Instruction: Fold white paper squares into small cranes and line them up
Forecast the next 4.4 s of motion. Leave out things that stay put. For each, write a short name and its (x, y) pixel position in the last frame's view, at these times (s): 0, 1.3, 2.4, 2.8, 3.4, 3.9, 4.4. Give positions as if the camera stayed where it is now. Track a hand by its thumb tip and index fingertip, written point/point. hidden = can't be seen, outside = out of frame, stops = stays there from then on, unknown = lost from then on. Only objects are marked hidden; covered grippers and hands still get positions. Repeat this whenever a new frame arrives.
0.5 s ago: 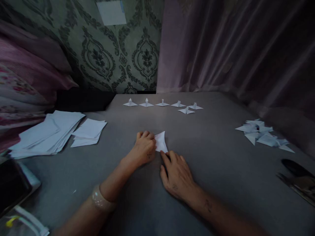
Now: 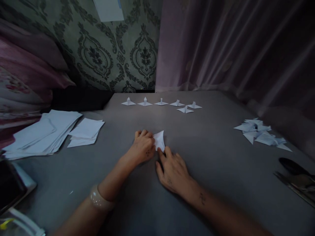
partly folded white paper: (159, 141) (161, 145) (157, 145) (156, 145) (155, 146) (157, 151) (161, 145)
left hand: (154, 146)/(153, 147) (149, 162)/(153, 158) (149, 154)/(150, 157) (149, 153)/(150, 157) (149, 153)/(148, 155) (149, 161)/(159, 157) (155, 161)/(161, 156)
right hand: (158, 161)/(158, 147) (159, 160)/(157, 156) (159, 148)/(160, 153) (160, 148)/(159, 152) (157, 149)/(160, 152) (158, 153)/(159, 151) (166, 135)/(164, 137)

